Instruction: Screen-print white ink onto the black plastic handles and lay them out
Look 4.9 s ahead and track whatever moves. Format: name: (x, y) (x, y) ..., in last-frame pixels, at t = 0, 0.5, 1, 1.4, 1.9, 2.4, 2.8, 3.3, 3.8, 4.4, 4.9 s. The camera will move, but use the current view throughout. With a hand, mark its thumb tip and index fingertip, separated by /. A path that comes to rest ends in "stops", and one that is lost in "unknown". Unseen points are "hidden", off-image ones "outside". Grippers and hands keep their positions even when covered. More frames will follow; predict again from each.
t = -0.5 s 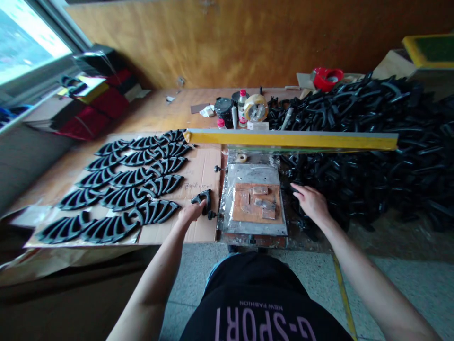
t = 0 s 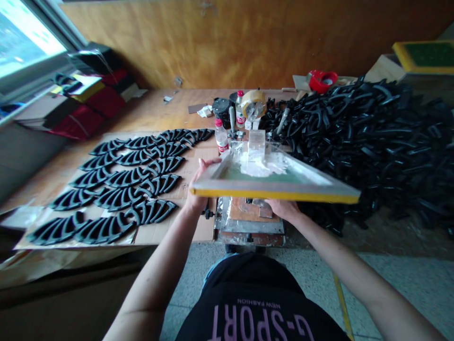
yellow-edged screen printing frame: (265, 176) (254, 196) (254, 196) (259, 192) (272, 139) (272, 139) (272, 139) (264, 180) (254, 195) (254, 196) (273, 138)
small ink-covered squeegee: (256, 145) (255, 179) (258, 204) (255, 125) (255, 125) (255, 125) (255, 125) (255, 125) (253, 187) (255, 188) (258, 166)
black plastic handle: (257, 201) hidden hidden hidden (255, 194) (191, 208) (196, 202) (195, 205) stops
black plastic handle: hidden hidden hidden hidden hidden (306, 202) (281, 185) hidden hidden hidden (258, 196)
left hand: (202, 160)/(221, 167) (227, 203)/(222, 193) (226, 202)/(222, 194) (212, 183)/(220, 183) (241, 185)/(248, 191) (196, 207)/(199, 215) (204, 200)/(200, 210) (206, 167)/(221, 171) (226, 203)/(221, 194) (225, 201)/(219, 192) (198, 140)/(217, 142)
right hand: (270, 199)/(264, 194) (253, 184)/(252, 184) (258, 204)/(254, 206) (270, 148)/(271, 136) (257, 197)/(260, 197) (307, 206)/(301, 205) (283, 190)/(280, 179) (273, 194)/(277, 195) (255, 190)/(252, 190) (254, 194)/(249, 188) (270, 184)/(274, 184)

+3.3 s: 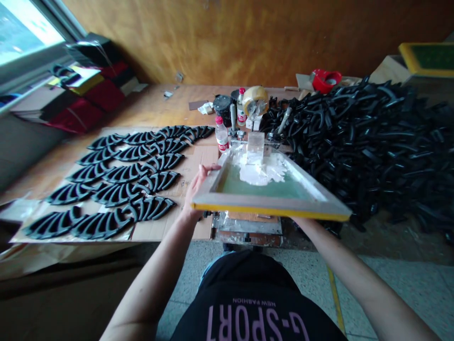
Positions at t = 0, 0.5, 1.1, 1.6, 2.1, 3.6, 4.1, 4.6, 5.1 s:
yellow-edged screen printing frame: (264, 181) (253, 195) (253, 195) (275, 138) (273, 141) (273, 141) (274, 157) (253, 195) (253, 196)
small ink-covered squeegee: (255, 146) (251, 185) (253, 187) (258, 161) (264, 131) (264, 131) (264, 131) (251, 170) (253, 197)
black plastic handle: hidden hidden hidden (257, 196) (212, 214) (187, 214) stops
black plastic handle: hidden hidden hidden hidden hidden (303, 198) (255, 196) hidden hidden
left hand: (205, 166)/(220, 170) (224, 202)/(219, 193) (224, 200)/(218, 191) (197, 138)/(217, 140) (215, 209)/(219, 215) (185, 206)/(190, 214) (197, 146)/(212, 149) (225, 203)/(219, 192) (224, 202)/(219, 193)
right hand: (272, 194)/(276, 196) (254, 189)/(252, 190) (253, 193)/(248, 188) (269, 184)/(274, 185) (271, 208)/(262, 207) (311, 200)/(300, 191) (262, 200)/(253, 195) (253, 176)/(252, 167) (259, 199)/(253, 200)

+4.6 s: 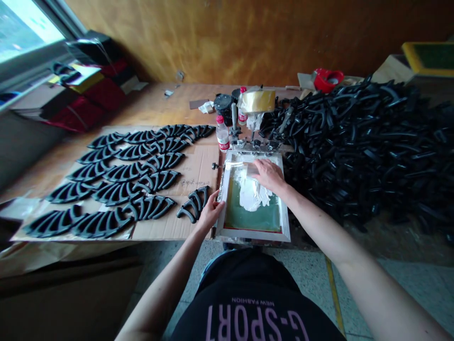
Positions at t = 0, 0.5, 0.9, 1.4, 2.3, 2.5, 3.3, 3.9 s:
yellow-edged screen printing frame: (254, 195) (253, 196) (257, 196) (274, 140) stops
small ink-covered squeegee: (252, 170) (253, 197) (256, 158) (254, 145) (253, 127) stops
black plastic handle: (206, 193) (206, 193) hidden hidden (195, 192) (194, 192) (200, 187) (195, 183)
black plastic handle: (199, 198) (199, 198) hidden hidden (191, 198) (191, 198) (196, 195) (190, 189)
black plastic handle: (186, 212) (186, 212) (186, 212) (186, 212) (186, 212) (186, 212) (177, 216) (175, 215)
black plastic handle: hidden hidden hidden (255, 195) (170, 223) (168, 224) (159, 229) (161, 224)
left hand: (225, 203)/(220, 192) (224, 202)/(220, 193) (214, 189)/(217, 185) (206, 154)/(219, 153) (181, 220)/(185, 232) (180, 225)/(183, 228) (185, 224)/(185, 216) (188, 218)/(188, 216)
right hand: (253, 175)/(252, 166) (260, 199)/(253, 200) (257, 162)/(256, 144) (261, 197)/(265, 195) (195, 200)/(200, 198) (195, 200)/(201, 198) (202, 197)/(208, 196) (195, 193)/(201, 190)

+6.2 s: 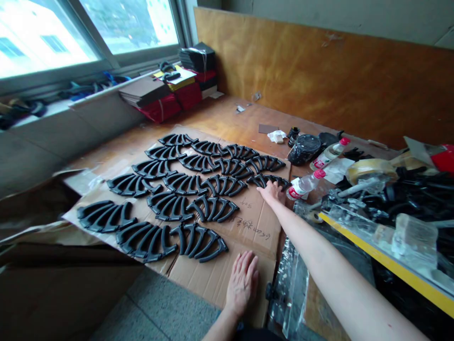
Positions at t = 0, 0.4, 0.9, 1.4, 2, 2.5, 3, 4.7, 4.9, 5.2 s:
yellow-edged screen printing frame: (401, 262) (401, 262) (401, 262) (401, 262) (401, 262) outside (345, 302) outside stops
small ink-covered squeegee: (414, 242) (414, 242) (414, 242) (414, 242) (414, 242) (414, 242) outside (397, 214) stops
black plastic handle: hidden hidden hidden outside outside hidden hidden hidden (282, 285) (291, 299)
black plastic handle: hidden hidden hidden hidden hidden hidden hidden hidden outside (359, 313)
left hand: (252, 273)/(258, 259) (252, 272)/(258, 258) (256, 273)/(258, 260) (265, 276)/(263, 259) (346, 277)/(327, 251) outside/(349, 316) (315, 309)/(299, 278) unknown
right hand: (259, 188)/(267, 185) (257, 188)/(265, 182) (263, 225)/(261, 215) (402, 334)/(392, 316) (384, 332)/(361, 313) outside/(437, 301) (385, 333)/(375, 332) outside outside (375, 328)/(358, 309)

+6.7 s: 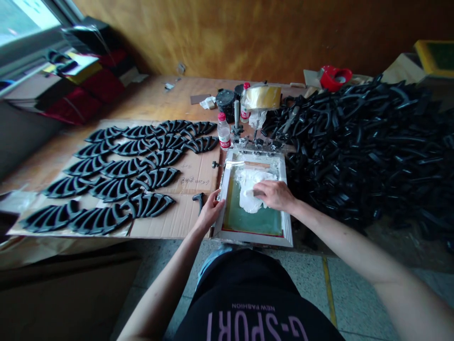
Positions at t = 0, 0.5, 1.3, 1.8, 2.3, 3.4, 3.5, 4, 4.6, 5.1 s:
yellow-edged screen printing frame: (253, 197) (285, 143) (284, 144) (284, 144) (259, 198) (255, 198) (258, 199) (280, 151) stops
small ink-covered squeegee: (258, 192) (259, 166) (261, 125) (261, 125) (261, 125) (253, 174) (262, 125) stops
black plastic handle: hidden (258, 198) (225, 202) (196, 206) stops
black plastic handle: hidden hidden (302, 201) (261, 195) hidden hidden hidden (256, 197) (182, 216) (191, 214)
black plastic handle: hidden hidden hidden hidden hidden hidden hidden hidden (326, 176) (258, 200)
left hand: (225, 200)/(220, 191) (204, 140)/(219, 142) unknown
right hand: (256, 196)/(252, 192) (279, 179)/(282, 180) (300, 201)/(297, 200) (266, 198)/(261, 195) (285, 186)/(283, 186) (255, 185)/(249, 175) (259, 166)/(256, 150) (263, 199)/(266, 198) (316, 169)/(324, 171) (263, 199)/(257, 195)

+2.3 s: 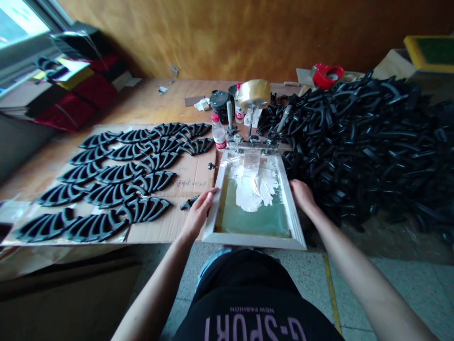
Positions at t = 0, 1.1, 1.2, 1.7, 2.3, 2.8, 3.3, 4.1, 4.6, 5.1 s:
yellow-edged screen printing frame: (253, 198) (250, 198) (253, 199) (272, 150) (272, 150) (272, 150) (256, 197) (250, 197) (257, 193) (264, 145)
small ink-covered squeegee: (251, 162) (248, 174) (254, 125) (254, 125) (254, 125) (254, 125) (254, 125) (250, 199) (254, 126) (254, 126)
black plastic handle: hidden hidden hidden (252, 197) (179, 219) (186, 217) stops
black plastic handle: hidden hidden hidden hidden (321, 173) (254, 200) hidden hidden hidden (249, 195)
left hand: (212, 193)/(217, 190) (219, 202)/(215, 193) (215, 197)/(214, 188) (219, 171)/(227, 173) (186, 214)/(190, 224) (197, 174)/(203, 179) (208, 189)/(216, 187) (221, 204)/(219, 197) (192, 180)/(213, 181) (243, 197)/(251, 202)
right hand: (281, 185)/(279, 184) (250, 185)/(244, 176) (254, 166)/(250, 150) (259, 198)/(262, 197) (311, 167)/(319, 169) (259, 199)/(253, 195) unknown

